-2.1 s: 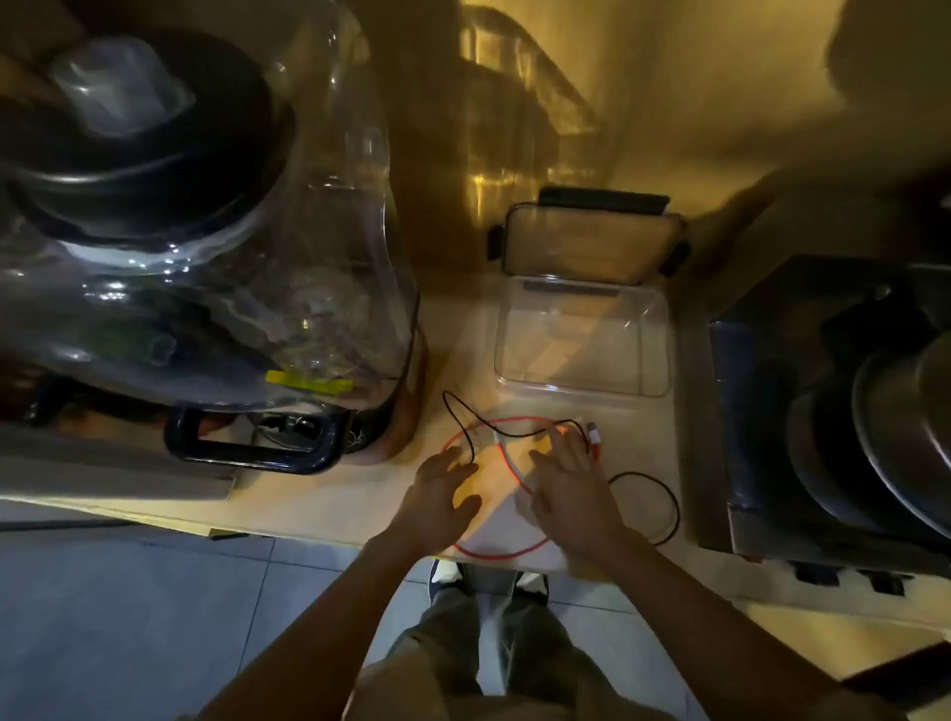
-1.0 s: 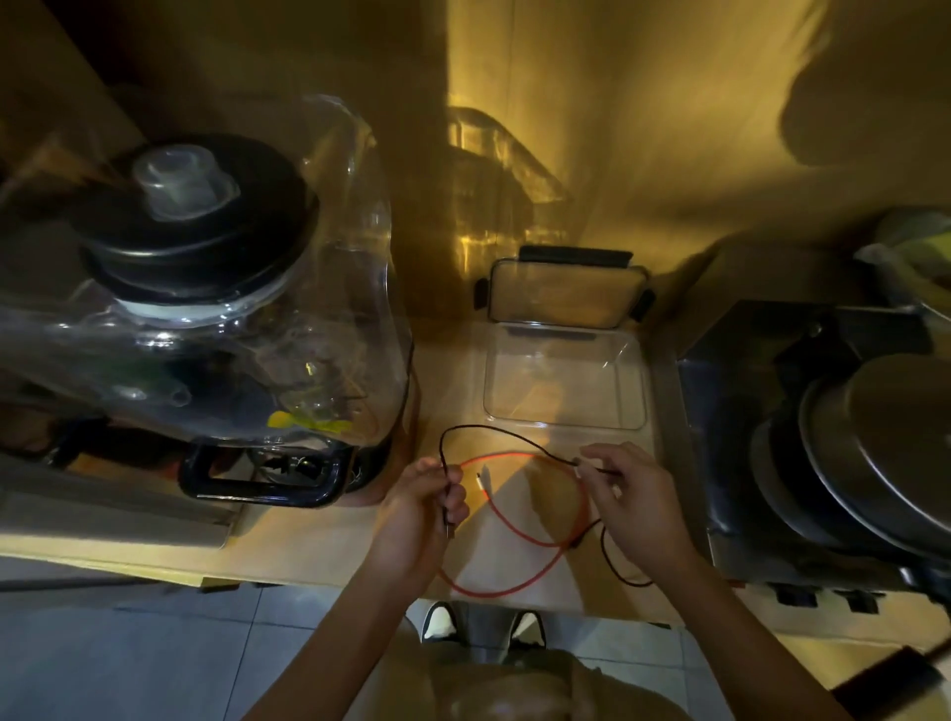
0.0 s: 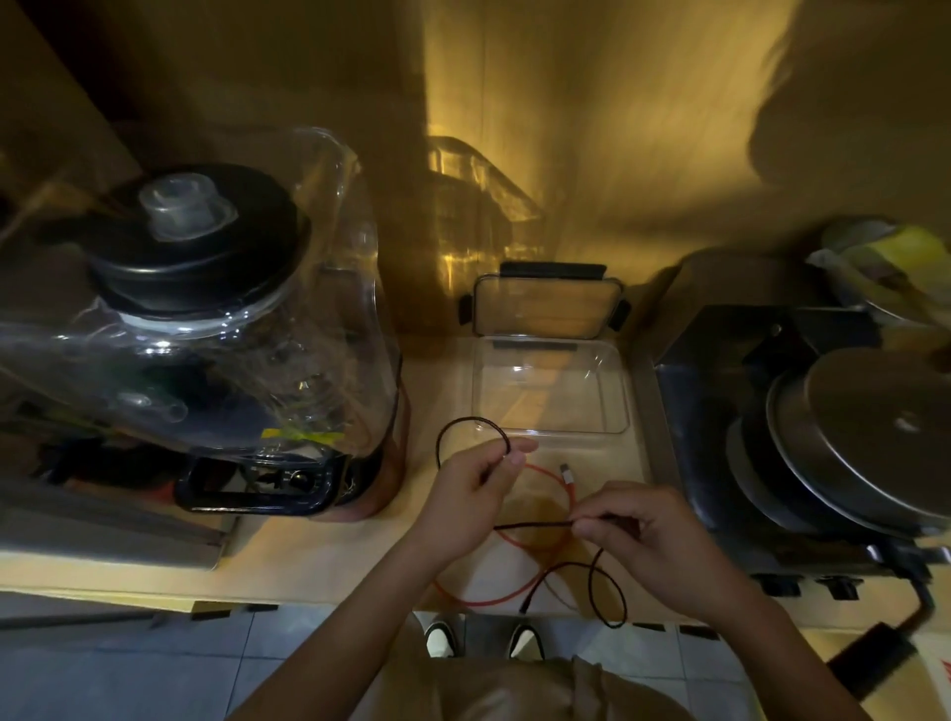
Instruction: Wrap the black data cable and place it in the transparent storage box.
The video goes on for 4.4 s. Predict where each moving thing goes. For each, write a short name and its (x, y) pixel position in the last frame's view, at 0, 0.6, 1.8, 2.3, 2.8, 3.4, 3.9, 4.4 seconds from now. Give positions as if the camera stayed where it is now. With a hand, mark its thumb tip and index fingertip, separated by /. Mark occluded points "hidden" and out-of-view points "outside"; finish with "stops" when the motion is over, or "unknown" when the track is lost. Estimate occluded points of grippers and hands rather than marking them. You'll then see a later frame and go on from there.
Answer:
black data cable: (538, 525) (516, 418) (527, 465) (511, 457) (472, 428) (473, 431) (490, 430) (499, 459)
left hand: (515, 452)/(534, 443) (453, 398)/(424, 467) (552, 480)/(550, 530) (491, 443)/(447, 502) (422, 400)/(449, 399) (445, 359)/(501, 342) (471, 350)/(452, 301) (552, 480)/(560, 519)
right hand: (575, 526)/(564, 528) (665, 459)/(656, 464) (612, 495)/(608, 495) (659, 466)/(639, 449) (692, 449)/(689, 437) (604, 518)/(577, 508) (573, 564)/(550, 551) (581, 528)/(565, 537)

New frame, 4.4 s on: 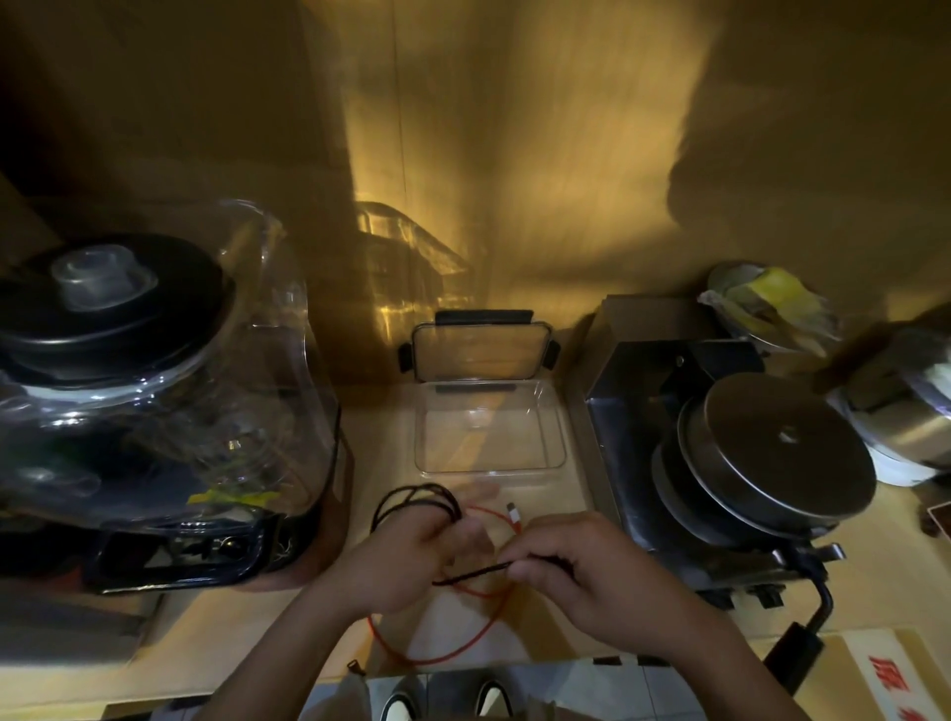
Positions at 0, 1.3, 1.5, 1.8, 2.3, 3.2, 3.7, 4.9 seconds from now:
black data cable: (431, 501) (483, 540) (470, 546) (473, 539) (448, 545) (430, 545) (462, 507) (468, 432)
left hand: (483, 517)/(493, 555) (471, 473)/(445, 544) (458, 464)/(440, 523) (446, 485)/(452, 519) (408, 507)/(424, 534) (378, 522)/(394, 545) (429, 492)/(446, 488) (456, 411)/(456, 416)
right hand: (510, 561)/(496, 573) (488, 491)/(463, 512) (495, 498)/(473, 521) (499, 486)/(488, 514) (470, 480)/(463, 520) (441, 513)/(426, 531) (483, 472)/(471, 491) (491, 415)/(481, 411)

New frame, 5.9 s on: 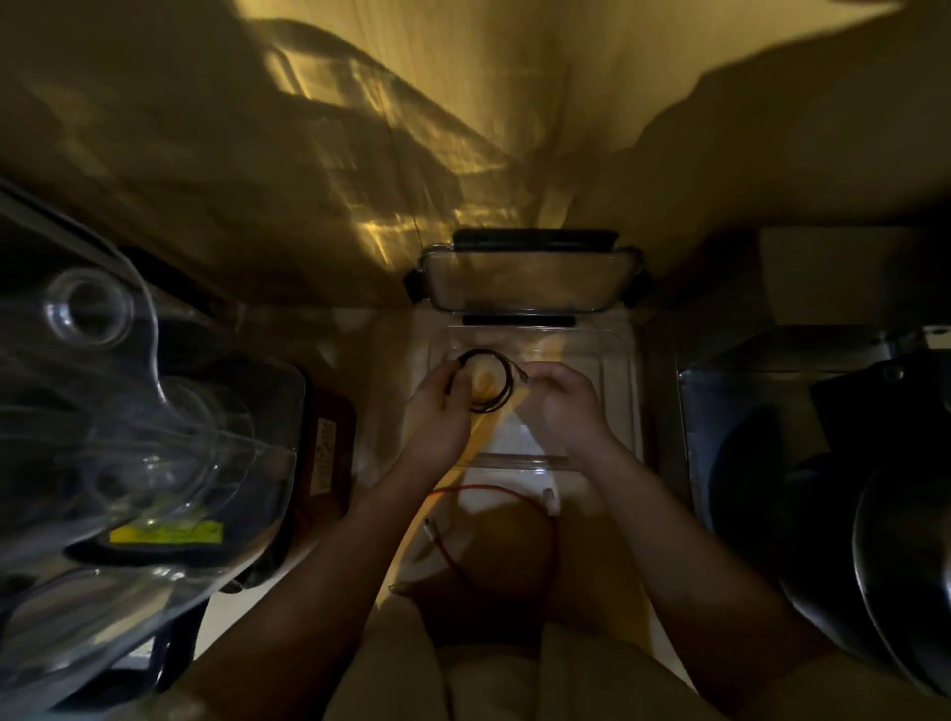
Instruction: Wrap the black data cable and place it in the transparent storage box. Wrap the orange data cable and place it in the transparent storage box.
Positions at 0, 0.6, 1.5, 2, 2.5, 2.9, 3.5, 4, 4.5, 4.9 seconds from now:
orange data cable: (487, 550) (487, 550) (464, 544) (465, 545) (454, 515) (462, 499) (474, 499) (482, 508) (484, 487) (498, 489)
left hand: (462, 370)/(469, 364) (443, 521)/(454, 528) (501, 640)/(499, 647) (483, 667)/(486, 643) (451, 657)/(465, 632) (359, 671)/(397, 648) (340, 645)/(370, 632) (349, 623)/(382, 614) (389, 594)/(412, 580) (427, 620)/(443, 619)
right hand: (533, 378)/(520, 372) (569, 473)/(552, 470) (539, 600)/(529, 578) (532, 604)/(530, 603) (544, 578)/(536, 571) (577, 571)/(569, 575) (557, 565)/(548, 561) (527, 594)/(485, 603) (505, 684)/outside (602, 565)/(594, 640)

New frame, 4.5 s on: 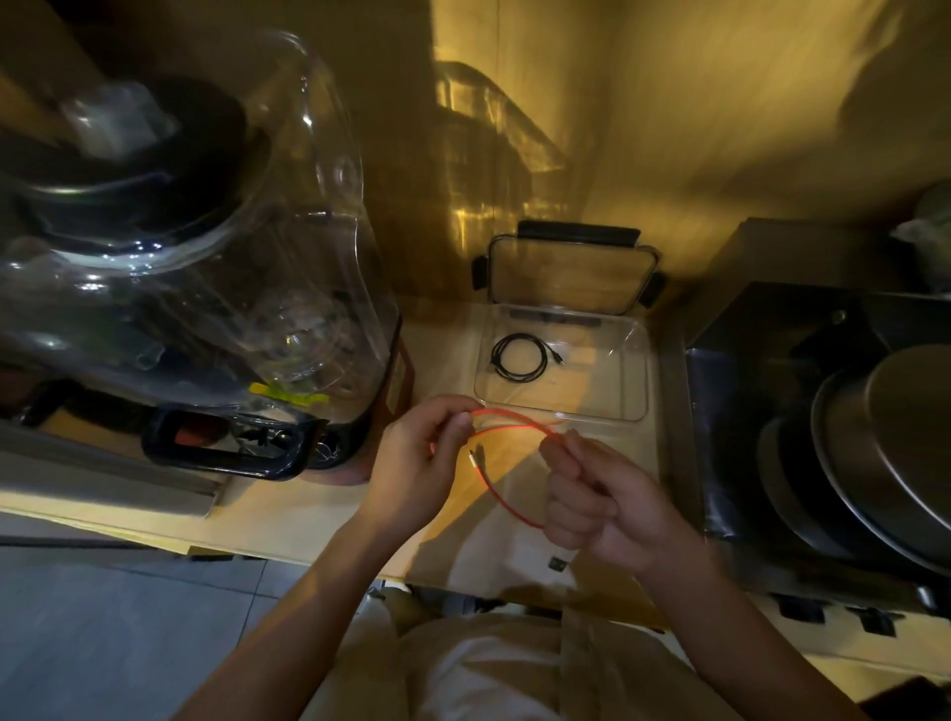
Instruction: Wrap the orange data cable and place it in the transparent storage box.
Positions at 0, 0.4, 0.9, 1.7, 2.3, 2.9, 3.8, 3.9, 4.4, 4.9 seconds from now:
orange data cable: (520, 427) (530, 439) (494, 437) (538, 466) (531, 488) (536, 475) (504, 476) (510, 471) (508, 455) (524, 466)
left hand: (467, 413)/(482, 411) (480, 473)/(491, 478) (458, 457)/(465, 466) (504, 473)/(516, 462) (519, 463)/(508, 460) (492, 461)/(485, 487) (460, 511)/(457, 519) (475, 508)/(470, 518) (468, 471)/(457, 481) (505, 446)/(479, 454)
right hand: (554, 436)/(552, 472) (623, 373)/(616, 404) (702, 348)/(689, 368) (605, 375)/(579, 372) (490, 485)/(511, 511) (579, 404)/(559, 423) (723, 348)/(701, 359) (728, 338)/(695, 339) (673, 329)/(621, 340) (477, 506)/(512, 530)

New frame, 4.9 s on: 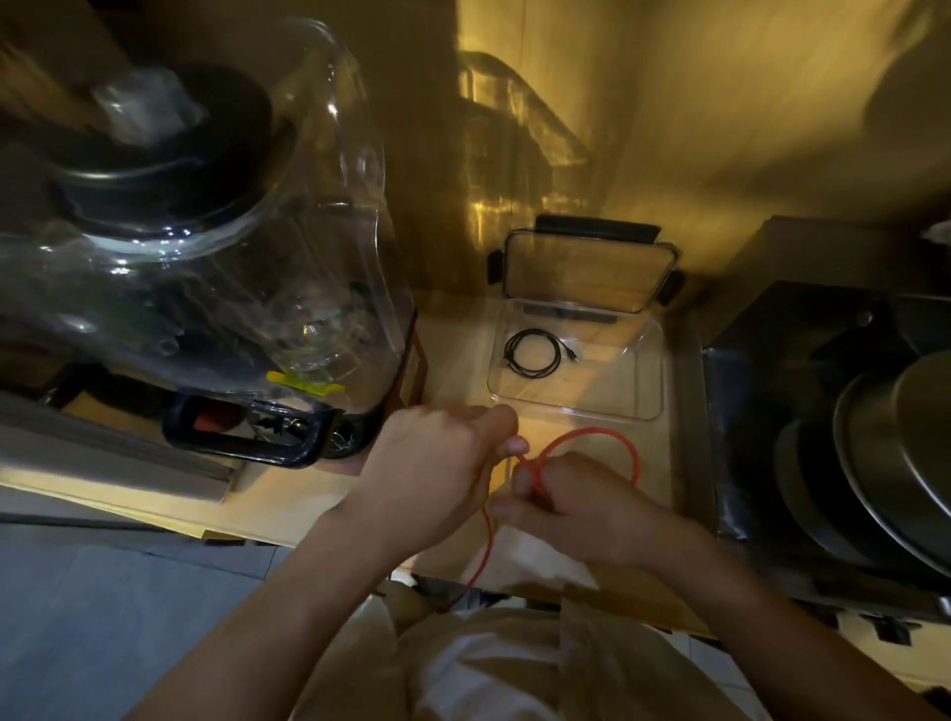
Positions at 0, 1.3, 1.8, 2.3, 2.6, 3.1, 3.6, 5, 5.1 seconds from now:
orange data cable: (541, 461) (590, 410) (641, 457) (565, 452) (553, 464) (634, 389) (648, 382) (589, 424) (561, 444)
left hand: (522, 440)/(495, 448) (480, 477)/(481, 484) (534, 475)/(522, 484) (537, 432)/(531, 450) (526, 414)/(517, 446) (483, 449)/(495, 456) (432, 489)/(444, 479) (478, 482)/(475, 497) (479, 448)/(476, 470)
right hand: (491, 500)/(525, 524) (778, 301)/(749, 376) (636, 319)/(614, 389) (529, 475)/(549, 549) (556, 479)/(607, 563) (716, 353)/(716, 467) (749, 331)/(741, 431) (534, 423)/(520, 463) (517, 448)/(502, 501)

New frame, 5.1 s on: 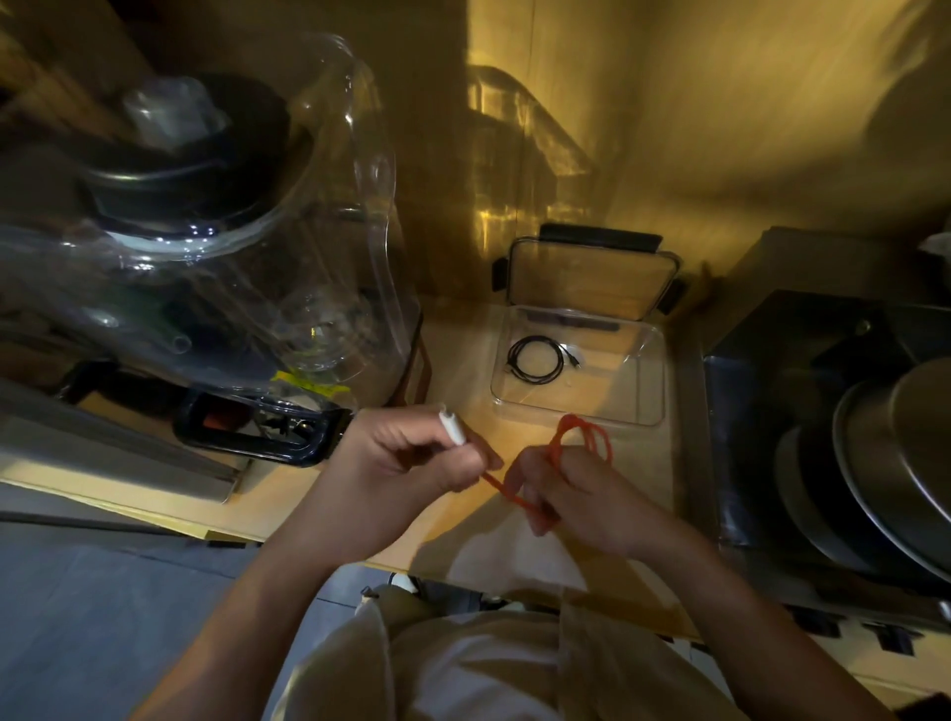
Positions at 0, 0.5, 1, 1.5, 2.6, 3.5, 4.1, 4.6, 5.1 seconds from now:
orange data cable: (565, 443) (536, 503) (576, 436) (519, 466) (530, 461) (515, 418) (533, 415) (549, 394) (557, 356)
left hand: (486, 443)/(482, 467) (498, 409)/(500, 412) (516, 430)/(565, 458) (496, 404)/(550, 440) (532, 436)/(583, 433) (533, 404)/(536, 373) (531, 381)/(549, 369) (532, 379)/(531, 383) (544, 373)/(542, 341)
right hand: (521, 448)/(506, 500) (485, 557)/(518, 586) (592, 406)/(606, 501) (476, 469)/(490, 504) (512, 524)/(525, 377) (543, 428)/(514, 438) (563, 410)/(539, 413) (573, 385)/(566, 389) (577, 349)/(571, 354)

